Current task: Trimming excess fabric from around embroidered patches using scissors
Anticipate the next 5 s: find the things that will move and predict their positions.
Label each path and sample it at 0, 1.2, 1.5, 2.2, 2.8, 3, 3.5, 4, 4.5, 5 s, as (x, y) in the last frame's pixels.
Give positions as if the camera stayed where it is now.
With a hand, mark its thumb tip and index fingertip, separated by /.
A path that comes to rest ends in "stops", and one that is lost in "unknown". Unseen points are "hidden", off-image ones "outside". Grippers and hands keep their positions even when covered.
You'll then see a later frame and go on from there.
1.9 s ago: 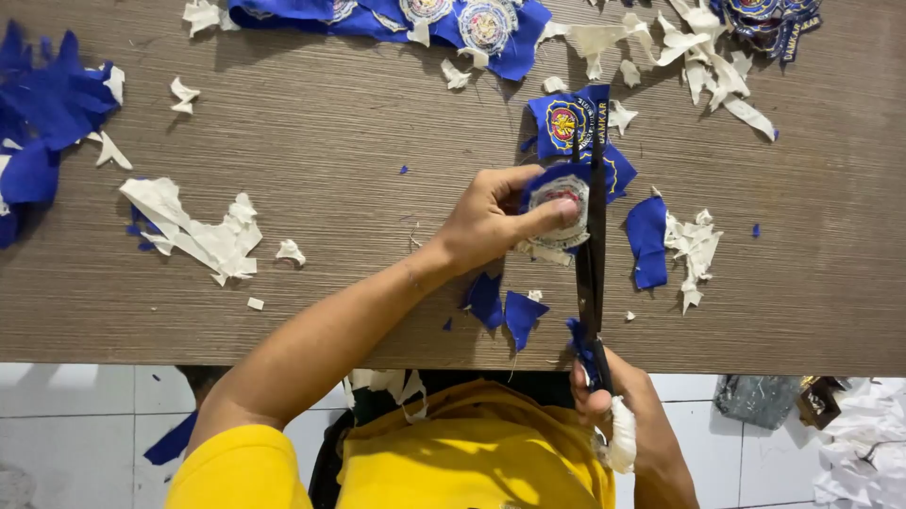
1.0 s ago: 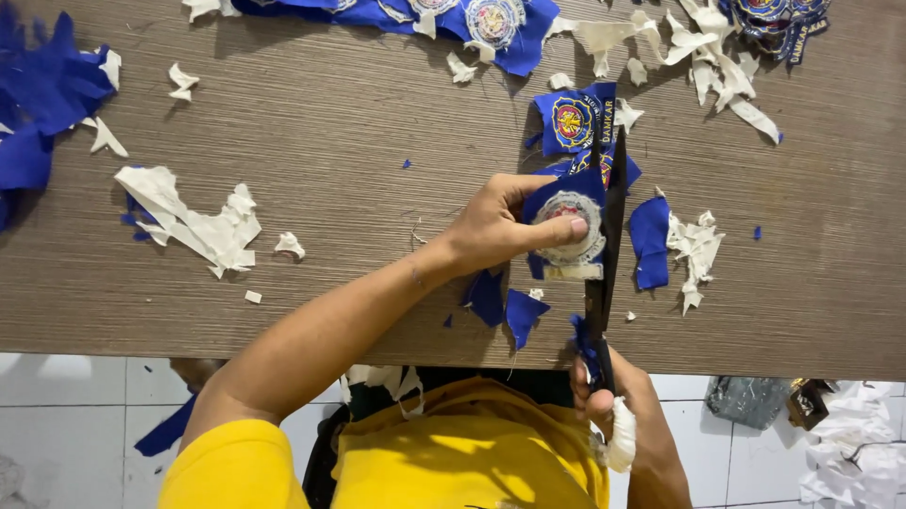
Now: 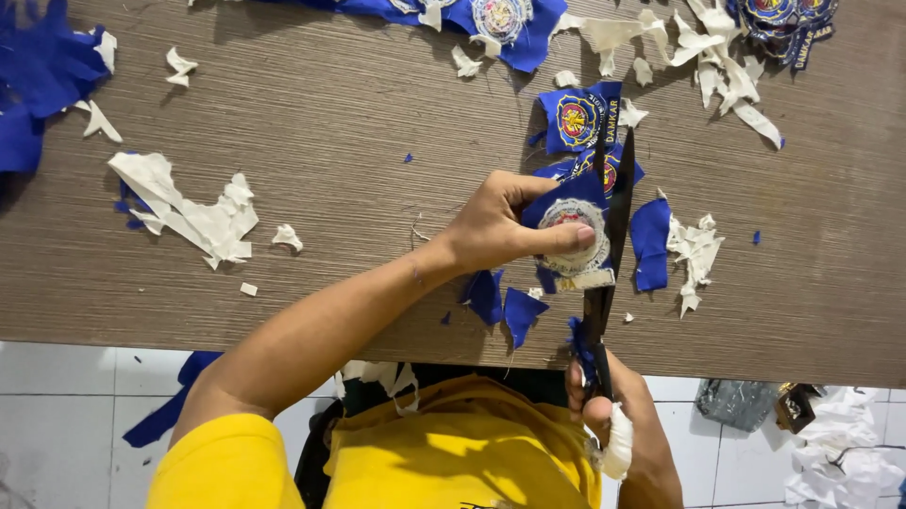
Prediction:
large black scissors: (596, 304) (597, 306) (598, 307) (598, 305) (598, 297) (615, 296) (608, 311) (615, 309) (609, 304) (605, 299)
round embroidered patch with white backing: (572, 233) (557, 234) (560, 236) (563, 240) (570, 244) (569, 213) (563, 217) (570, 217) (564, 211) (568, 223)
left hand: (588, 238)/(563, 237) (575, 242)/(563, 242) (579, 241)/(546, 246) (583, 240)/(551, 247) (588, 237)/(537, 243) (573, 229)/(585, 206) (581, 221)/(581, 220) (584, 231)/(576, 178) (581, 227)/(572, 175) (585, 227)/(586, 220)
right hand: (605, 403)/(572, 386) (600, 406)/(587, 403) (618, 411)/(584, 401) (616, 407)/(577, 390) (595, 394)/(576, 381) (589, 361)/(588, 376) (628, 416)/(589, 396) (607, 374)/(604, 390) (622, 398)/(596, 391) (629, 405)/(592, 389)

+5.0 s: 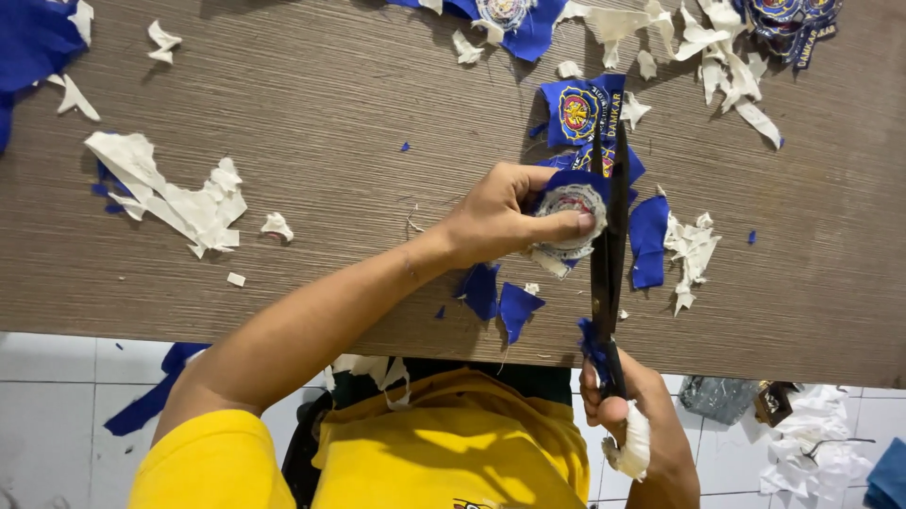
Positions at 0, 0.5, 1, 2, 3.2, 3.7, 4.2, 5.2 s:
round embroidered patch with white backing: (571, 219) (566, 218) (557, 212) (562, 221) (561, 232) (554, 244) stops
left hand: (588, 224)/(589, 217) (585, 227)/(585, 217) (582, 223)/(569, 219) (587, 219)/(585, 220) (583, 242)/(537, 239) (576, 228)/(530, 240) (575, 232)/(513, 231) (588, 233)/(568, 253)
right hand: (627, 405)/(588, 387) (616, 396)/(580, 370) (613, 396)/(604, 399) (608, 388)/(576, 384) (614, 407)/(593, 397) (604, 414)/(595, 402) (628, 418)/(583, 401) (616, 407)/(586, 388)

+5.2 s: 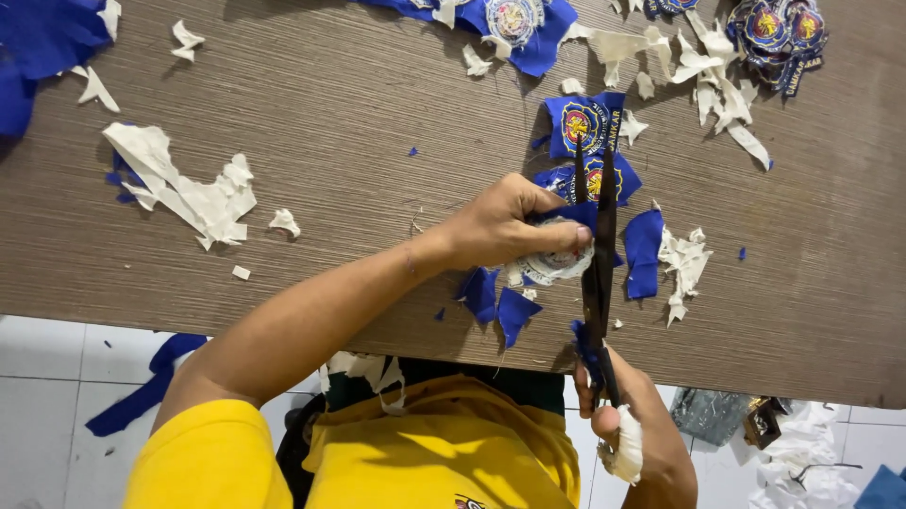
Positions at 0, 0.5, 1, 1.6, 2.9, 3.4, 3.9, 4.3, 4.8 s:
round embroidered patch with white backing: (559, 247) (558, 248) (562, 249) (566, 254) (550, 126) (566, 168) (568, 171) (561, 175) (564, 202)
left hand: (587, 238)/(567, 257) (587, 239)/(542, 254) (588, 236)/(582, 254) (593, 240)/(562, 262) (567, 158)/(566, 151) (578, 200)/(574, 185) (585, 208)/(577, 200) (577, 204)/(577, 194) (585, 221)/(577, 219)
right hand: (610, 408)/(580, 392) (608, 404)/(575, 392) (605, 405)/(570, 385) (589, 401)/(573, 388) (597, 371)/(571, 392) (572, 372)/(560, 381) (577, 380)/(562, 364) (570, 367)/(576, 382) (607, 401)/(567, 379)

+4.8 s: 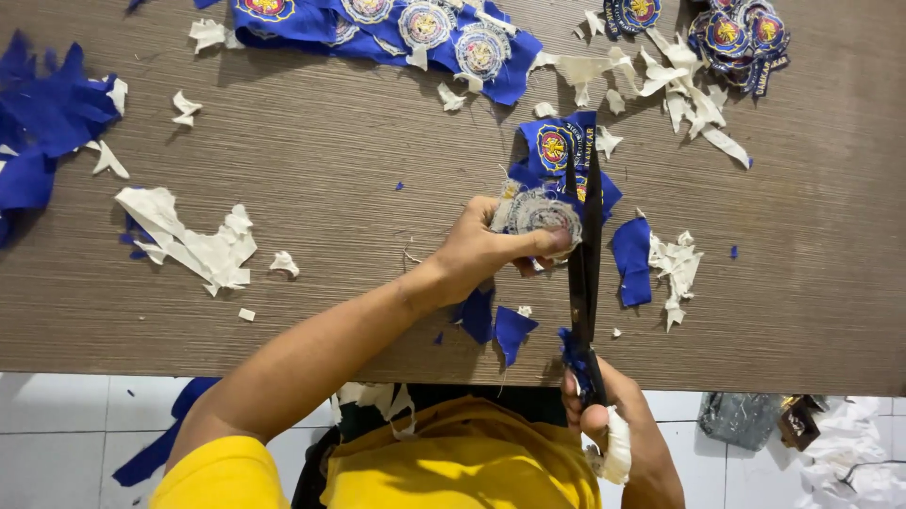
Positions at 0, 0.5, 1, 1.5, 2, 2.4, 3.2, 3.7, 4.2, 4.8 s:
left hand: (563, 240)/(558, 238) (569, 238)/(566, 240) (566, 240)/(561, 241) (567, 247)/(561, 250) (568, 249)/(565, 247) (566, 251)/(565, 247) (572, 254)/(567, 259) (572, 257)/(567, 264) (570, 266)/(566, 261) (563, 271)/(555, 269)
right hand: (604, 413)/(569, 394) (591, 401)/(565, 391) (587, 401)/(571, 393) (612, 421)/(567, 407) (597, 414)/(566, 396) (596, 409)/(570, 397) (599, 413)/(565, 398) (604, 413)/(566, 402) (602, 417)/(570, 408) (606, 417)/(581, 420)

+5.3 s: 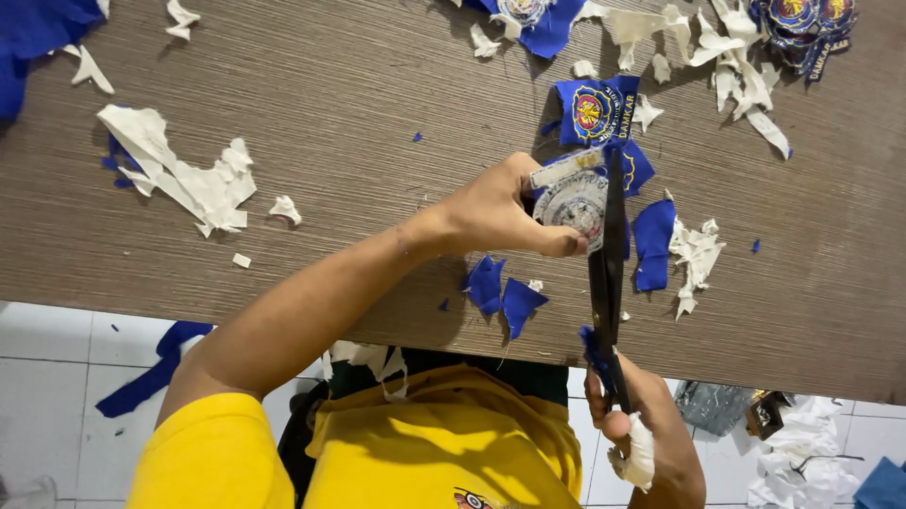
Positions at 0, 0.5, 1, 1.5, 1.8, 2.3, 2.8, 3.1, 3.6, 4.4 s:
large black scissors: (606, 310) (603, 301) (605, 296) (607, 301) (605, 303) (605, 300) (604, 293) (606, 294) (602, 294) (626, 291)
round embroidered patch with white backing: (573, 201) (576, 203) (579, 210) (575, 201) (573, 199) (578, 203) (576, 206) (581, 211) (583, 230) (571, 183)
left hand: (581, 245)/(565, 235) (597, 243)/(588, 235) (604, 239)/(595, 236) (594, 239)/(575, 239) (586, 234)/(565, 231) (597, 234)/(555, 234) (598, 232)/(568, 235) (601, 236)/(590, 224) (599, 244)/(563, 244) (596, 204)/(607, 195)
right hand: (624, 414)/(594, 402) (619, 408)/(580, 391) (610, 402)/(574, 382) (609, 400)/(585, 393) (606, 406)/(588, 397) (623, 408)/(579, 381) (615, 395)/(576, 378) (605, 399)/(574, 378) (595, 403)/(568, 381) (625, 393)/(583, 373)

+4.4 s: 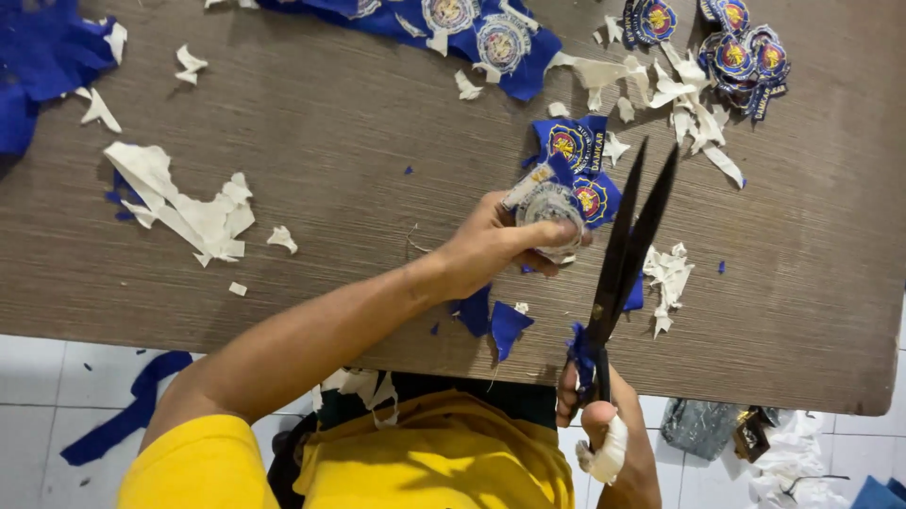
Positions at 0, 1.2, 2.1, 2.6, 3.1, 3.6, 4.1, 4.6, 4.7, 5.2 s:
large black scissors: (603, 311) (576, 316) (575, 310) (575, 311) (579, 312) (576, 309) (575, 304) stops
round embroidered patch with white backing: (548, 212) (573, 203) (567, 201) (561, 202) (561, 205) (562, 199) stops
left hand: (570, 231)/(580, 223) (583, 237)/(579, 221) (573, 235)/(565, 195) (569, 236)/(564, 196) (572, 236)/(569, 196) (567, 229)/(560, 199) stops
right hand: (606, 407)/(567, 392) (605, 409)/(554, 394) (580, 376)/(560, 392) (606, 407)/(558, 391) (603, 404)/(562, 395) (614, 400)/(558, 391) (611, 400)/(553, 384) (607, 396)/(553, 383) (600, 393)/(554, 382) (565, 356)/(557, 383)

